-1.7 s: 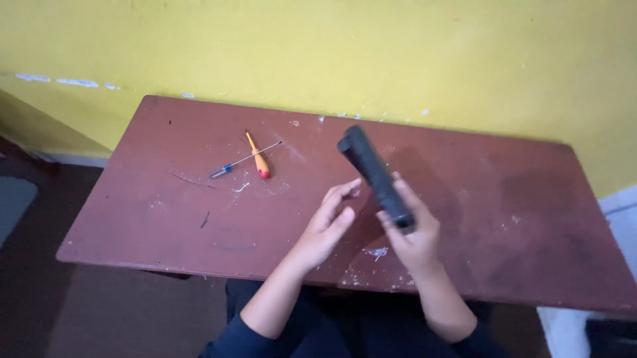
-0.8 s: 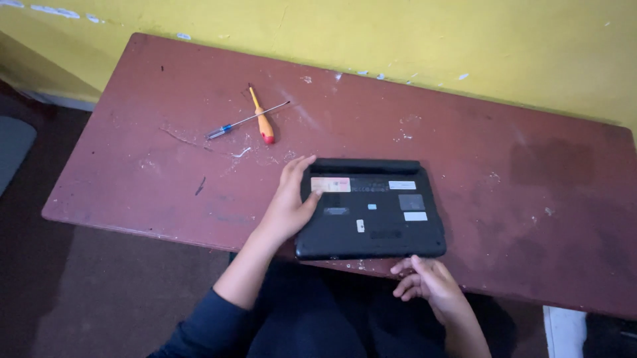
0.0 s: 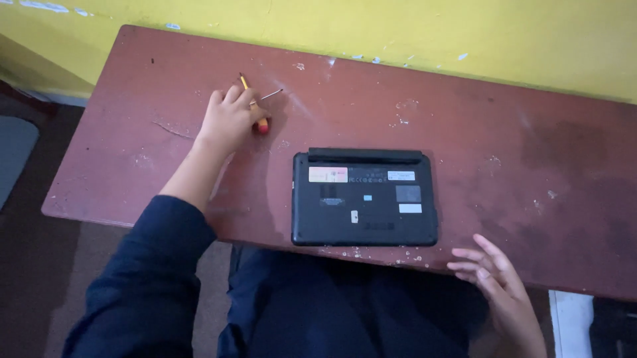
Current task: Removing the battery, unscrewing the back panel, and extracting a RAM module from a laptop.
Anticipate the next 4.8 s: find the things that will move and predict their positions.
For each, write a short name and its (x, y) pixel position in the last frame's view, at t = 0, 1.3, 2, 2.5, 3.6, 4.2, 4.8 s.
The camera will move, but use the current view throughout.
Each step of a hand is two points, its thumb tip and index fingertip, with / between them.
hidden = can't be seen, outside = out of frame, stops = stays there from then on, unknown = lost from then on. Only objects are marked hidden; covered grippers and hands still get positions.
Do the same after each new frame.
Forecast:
long black laptop battery: (364, 156) (373, 153) (365, 152) (365, 152) (364, 150) (359, 150) (429, 112)
orange screwdriver with red cap: (255, 108) (479, 194) (435, 174) (438, 172) (428, 148) (416, 152) (477, 138)
left hand: (252, 115)/(265, 116) (337, 163)/(337, 140) (261, 126)/(236, 105) (388, 162)/(385, 146) (325, 189)/(308, 165) (325, 188)/(312, 165) (312, 172)/(295, 145)
right hand: (479, 269)/(476, 236) (461, 191)/(466, 188) (425, 179)/(429, 167) (428, 178)/(431, 167) (420, 150)/(423, 143) (396, 155)/(409, 153) (457, 133)/(472, 131)

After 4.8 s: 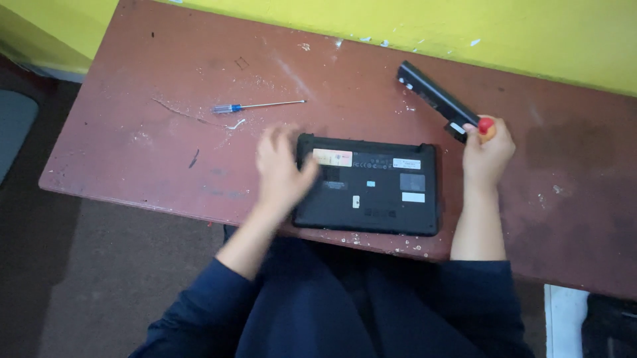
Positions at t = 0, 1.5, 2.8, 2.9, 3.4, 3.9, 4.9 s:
long black laptop battery: (438, 100) (183, 115) (188, 99) (188, 99) (188, 114) stops
orange screwdriver with red cap: (486, 129) (526, 216) (557, 255) (562, 258) (549, 241) (444, 193) (433, 197)
left hand: (314, 157)/(298, 129) (178, 146)/(161, 152) (202, 131)/(187, 135) (203, 134)/(189, 136) (318, 239)/(316, 171) (325, 236)/(330, 170) (327, 236)/(329, 170)
right hand: (465, 124)/(480, 122) (499, 193)/(512, 207) (535, 232)/(545, 251) (541, 241)/(554, 246) (564, 246)/(540, 221) (426, 195)/(459, 181) (433, 198)/(447, 181)

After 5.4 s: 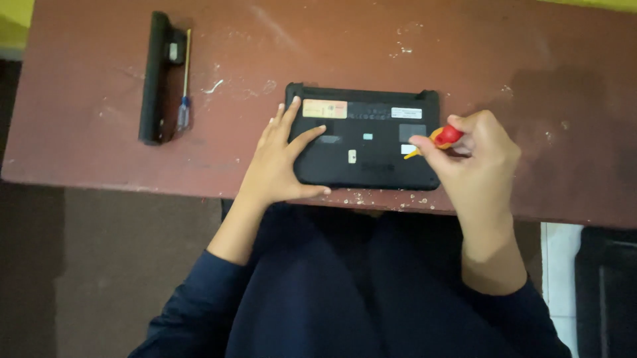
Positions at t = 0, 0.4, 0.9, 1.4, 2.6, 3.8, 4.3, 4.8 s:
right hand: (413, 139)/(452, 125) (433, 138)/(443, 116) (447, 129)/(446, 143) (450, 103)/(453, 109) (469, 127)/(479, 125) (465, 111)/(466, 103) (472, 124)/(449, 135) (457, 125)/(453, 128)

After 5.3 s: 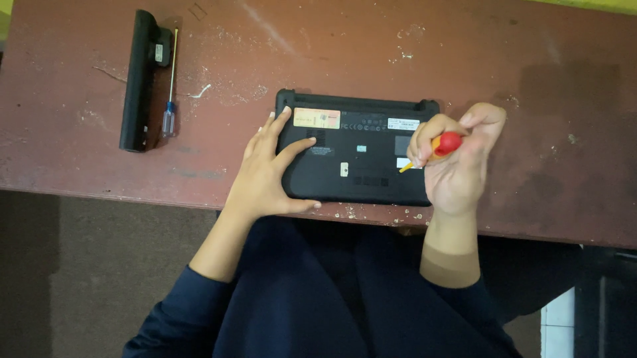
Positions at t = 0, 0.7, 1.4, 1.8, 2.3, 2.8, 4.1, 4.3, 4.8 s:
orange screwdriver with red cap: (436, 149) (440, 156) (436, 154) (439, 154) (382, 142) (375, 146) (356, 156) (356, 158) (365, 154)
left hand: (319, 212)/(313, 141) (317, 212)/(314, 142) (319, 212)/(313, 142) (318, 211)/(313, 144) (317, 213)/(314, 143) (319, 213)/(314, 143) (370, 168)/(344, 158) (359, 174)/(370, 145) (371, 165)/(349, 161)
right hand: (484, 138)/(465, 124) (476, 165)/(458, 128) (446, 148)/(463, 131) (469, 151)/(438, 135) (401, 131)/(388, 126) (380, 140)/(378, 133) (344, 157)/(353, 149) (353, 157)/(345, 147) (359, 142)/(361, 127)

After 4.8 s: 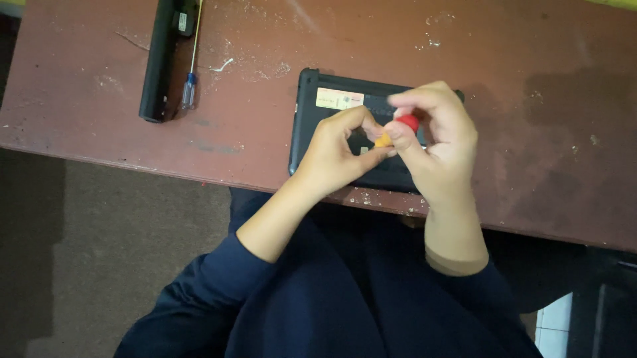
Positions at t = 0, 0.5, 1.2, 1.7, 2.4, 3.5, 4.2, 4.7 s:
orange screwdriver with red cap: (392, 133) (384, 134) (381, 134) (384, 132) (396, 127) (383, 139) (401, 140) (517, 179)
left hand: (395, 147)/(374, 141) (390, 150)/(384, 146) (388, 148)/(385, 138) (388, 147)/(371, 133) (397, 161)/(387, 126) (383, 151)/(367, 137) (389, 172)/(385, 122) (373, 186)/(374, 147)
right hand: (390, 119)/(393, 103) (393, 131)/(383, 126) (384, 136)/(371, 123) (377, 133)/(383, 112) (387, 129)/(394, 109) (401, 137)/(380, 128) (396, 142)/(400, 124) (511, 178)/(550, 167)

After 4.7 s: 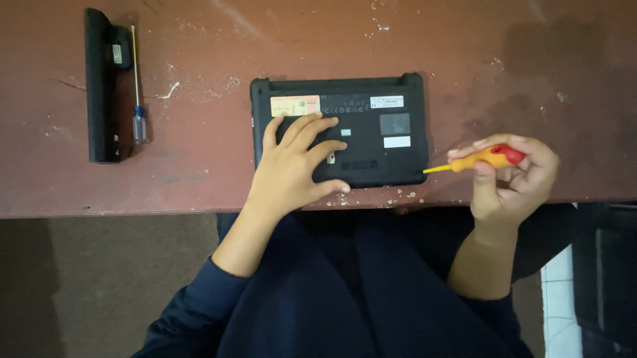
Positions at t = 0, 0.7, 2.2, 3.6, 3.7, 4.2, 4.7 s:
orange screwdriver with red cap: (483, 159) (488, 170) (461, 112) stops
blue-handled screwdriver: (137, 93) (137, 93) (424, 186) (456, 162) (456, 164) (462, 158) (460, 158)
small black RAM cover panel: (361, 165) (361, 165) (361, 165) (361, 165) (364, 167) (352, 153) (159, 101)
left hand: (347, 187)/(341, 148) (348, 186)/(340, 148) (422, 221)/(416, 198) (344, 184)/(338, 143) (345, 186)/(338, 144) (334, 168)/(329, 163) (150, 125)/(159, 129)
right hand: (477, 159)/(512, 143) (481, 160)/(534, 159) (400, 228)/(422, 181) (492, 152)/(500, 149) stops

